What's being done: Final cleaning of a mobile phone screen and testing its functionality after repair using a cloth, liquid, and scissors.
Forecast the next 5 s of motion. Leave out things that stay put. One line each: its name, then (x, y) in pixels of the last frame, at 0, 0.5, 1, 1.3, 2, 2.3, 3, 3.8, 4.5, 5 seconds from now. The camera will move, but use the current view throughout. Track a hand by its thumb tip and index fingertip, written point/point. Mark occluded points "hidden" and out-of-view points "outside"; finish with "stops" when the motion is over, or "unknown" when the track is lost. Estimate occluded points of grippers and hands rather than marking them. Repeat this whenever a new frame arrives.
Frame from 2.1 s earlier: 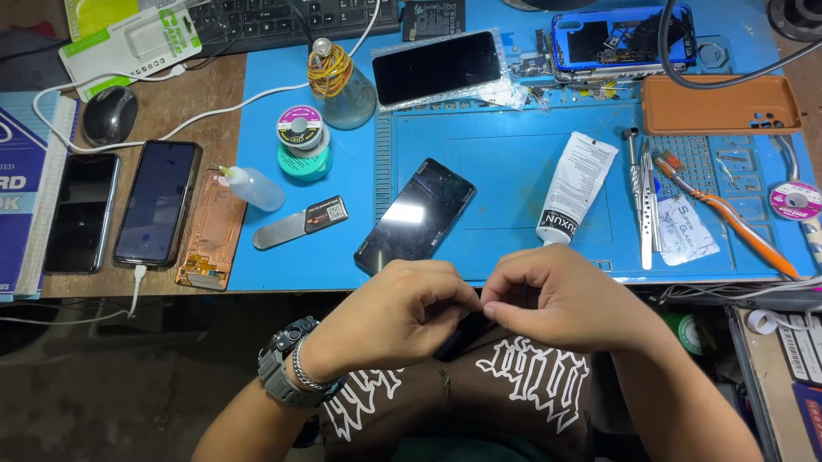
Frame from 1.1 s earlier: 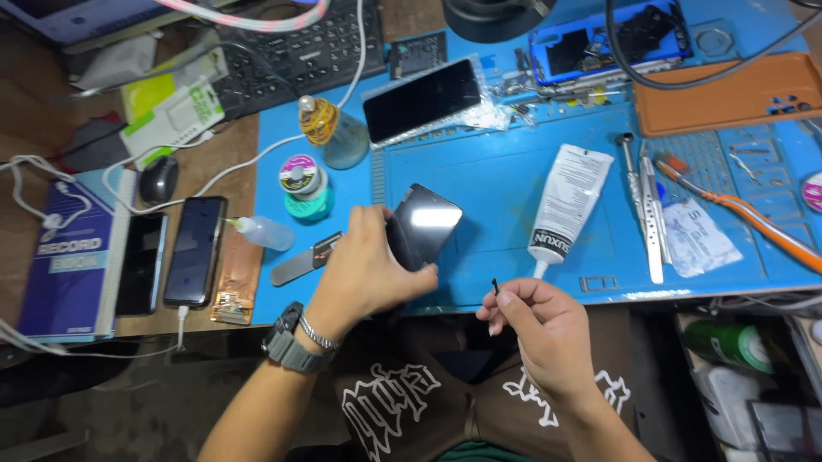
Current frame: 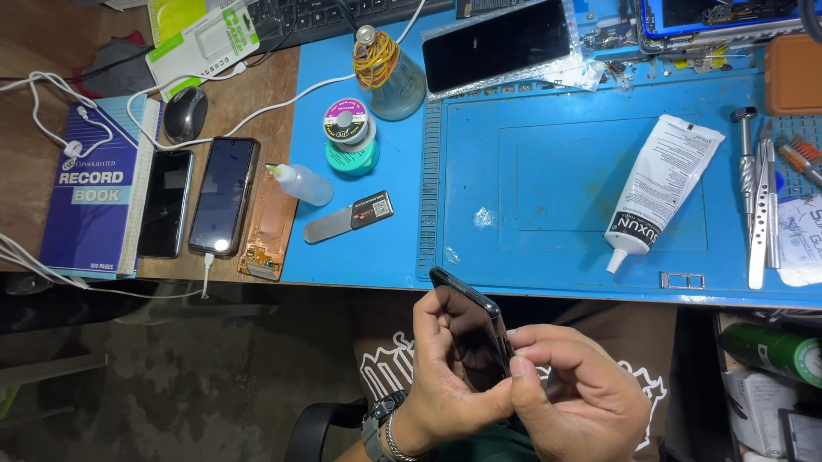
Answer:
left hand: (521, 372)/(473, 298) (521, 372)/(463, 294) (521, 379)/(458, 290) (520, 387)/(467, 293) (513, 383)/(470, 298) (510, 383)/(467, 295) (508, 382)/(466, 281) (510, 376)/(476, 285) (507, 384)/(471, 285) (506, 378)/(476, 289)

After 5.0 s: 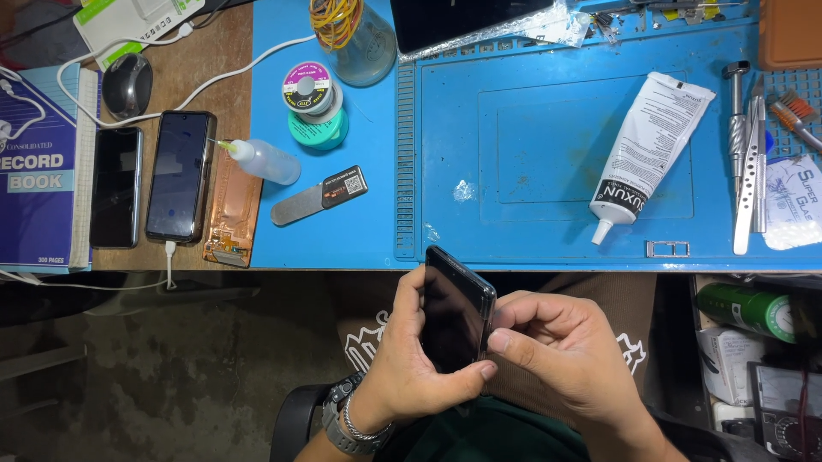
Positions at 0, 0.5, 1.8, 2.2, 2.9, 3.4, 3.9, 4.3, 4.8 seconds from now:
black smartphone with taped edges: (456, 321) (458, 316) (459, 313) (458, 306) (447, 246) (443, 245) (448, 221) stops
left hand: (491, 364)/(457, 271) (487, 354)/(459, 287) (458, 305)/(458, 267) (460, 287)/(445, 265) (432, 298)/(412, 242) (422, 301)/(399, 279) (308, 279)/(305, 271) (313, 255)/(317, 250) (318, 260)/(322, 260)
right hand: (494, 335)/(491, 339) (505, 308)/(492, 321) (488, 368)/(485, 330) (491, 349)/(483, 308) (476, 312)/(462, 277) (474, 316)/(494, 307) (486, 297)/(503, 298) (476, 316)/(488, 312) (476, 320)/(486, 314)

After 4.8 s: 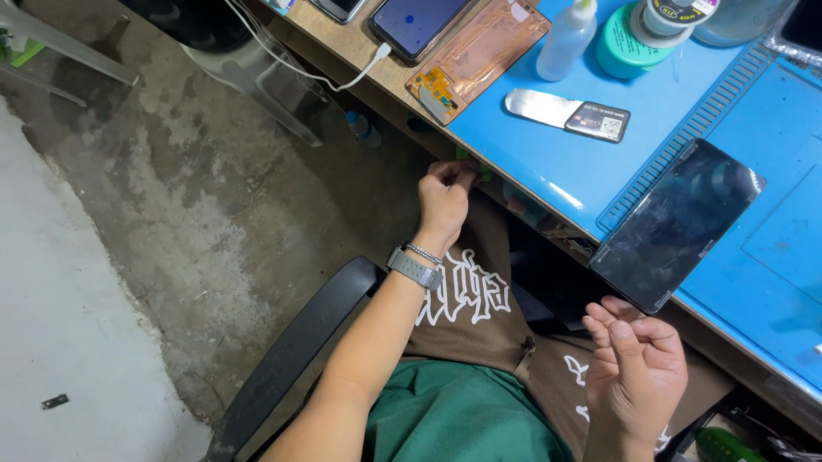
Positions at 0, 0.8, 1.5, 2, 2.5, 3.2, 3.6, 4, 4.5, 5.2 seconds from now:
left hand: (472, 166)/(474, 169) (464, 174)/(471, 174) (470, 168)/(472, 171) (470, 175)/(470, 170) (471, 175)/(472, 179) (469, 174)/(471, 175) (473, 180)/(474, 183) (474, 176)/(477, 180) (474, 171)/(447, 160) (463, 156)/(474, 144)
right hand: (616, 325)/(631, 328) (603, 326)/(619, 327) (591, 352)/(603, 350) (583, 338)/(593, 334) (579, 330)/(591, 327) (580, 334)/(590, 331) (573, 331)/(583, 326) (576, 331)/(585, 326) (575, 332)/(582, 328) (571, 336)/(579, 333)

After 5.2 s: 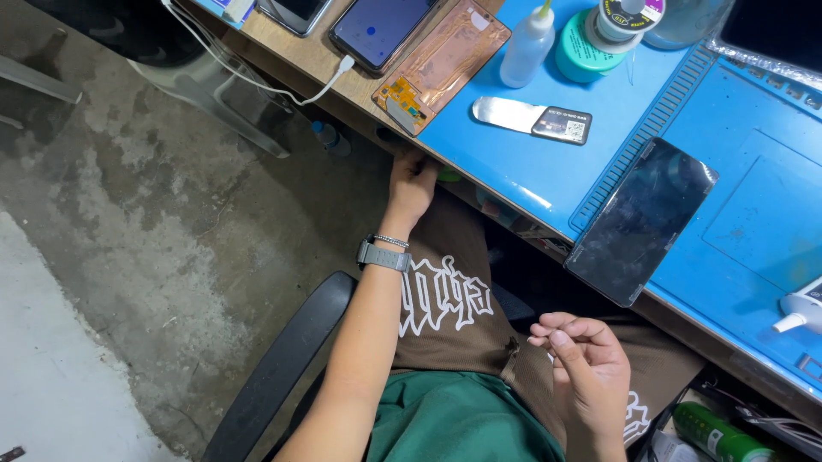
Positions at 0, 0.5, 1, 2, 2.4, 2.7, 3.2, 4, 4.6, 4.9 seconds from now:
left hand: (436, 163)/(446, 151) (442, 168)/(446, 162) (444, 172)/(447, 172) (443, 176)/(448, 176) (437, 171)/(446, 181) (441, 169)/(440, 163) (433, 173)/(441, 164) (450, 196)/(448, 182) (632, 456)/(656, 450) outside
right hand: (555, 336)/(563, 332) (552, 336)/(559, 332) (551, 337)/(558, 333) (547, 328)/(558, 322) (540, 324)/(550, 321) (548, 324)/(554, 321) (547, 337)/(557, 334) (543, 345)/(553, 343) outside outside

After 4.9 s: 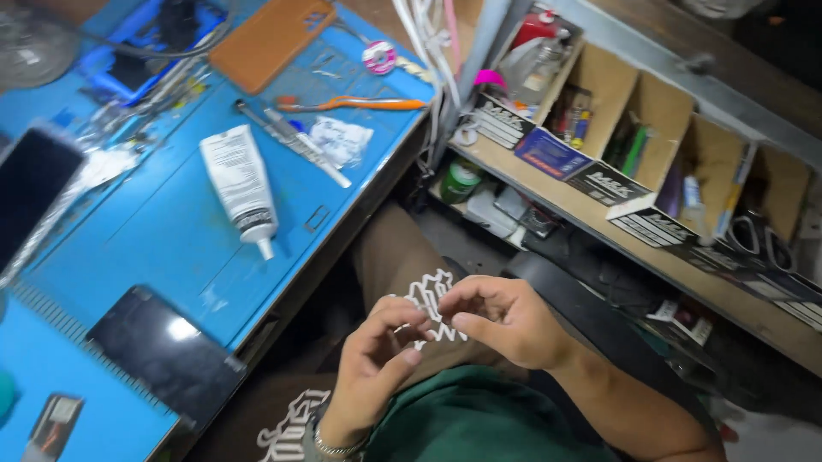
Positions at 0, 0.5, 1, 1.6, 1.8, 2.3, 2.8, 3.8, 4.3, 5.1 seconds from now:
black smartphone with taped edges: (166, 355) (166, 355) (166, 355) (157, 362) (206, 382) (292, 410) (284, 412) stops
small piece of clear tape: hidden hidden hidden (283, 328) (281, 337) (305, 391) (297, 391) (298, 387) (299, 387) (299, 395)
left hand: (418, 350)/(424, 318) (394, 345)/(391, 317) (216, 345)/(166, 345) (185, 344)/(117, 364) (220, 410)/(205, 357) (281, 398)/(282, 383) (268, 401)/(275, 383) (270, 398)/(261, 384) (270, 395)/(262, 386) (272, 399)/(272, 388)
right hand: (453, 317)/(441, 308) (404, 314)/(398, 310) (358, 315)/(357, 317) (292, 325)/(290, 330) (289, 332)/(290, 341) (314, 380)/(315, 386) (307, 381)/(308, 384) (303, 383)/(309, 386) (304, 384)/(311, 388) (302, 392)/(313, 394)

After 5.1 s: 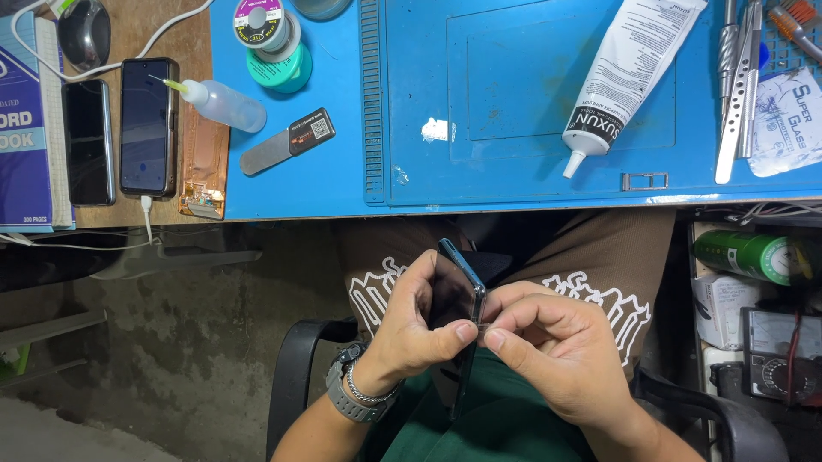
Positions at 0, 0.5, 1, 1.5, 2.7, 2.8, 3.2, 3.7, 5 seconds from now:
black smartphone with taped edges: (460, 326) (463, 329) (463, 329) (461, 329) (458, 320) (461, 325) (460, 335) (450, 329) (505, 277)
left hand: (475, 326)/(464, 295) (469, 327)/(466, 298) (473, 333)/(465, 297) (468, 323)/(466, 298) (473, 314)/(461, 285) (469, 319)/(459, 293) (465, 333)/(471, 299) (454, 315)/(469, 288) (492, 246)/(523, 270)
right hand: (489, 335)/(492, 345) (483, 333)/(489, 341) (484, 328)/(489, 342) (475, 340)/(484, 336) (483, 329)/(494, 317) (483, 337)/(489, 326) (482, 341)/(476, 342) (528, 308)/(524, 301) outside

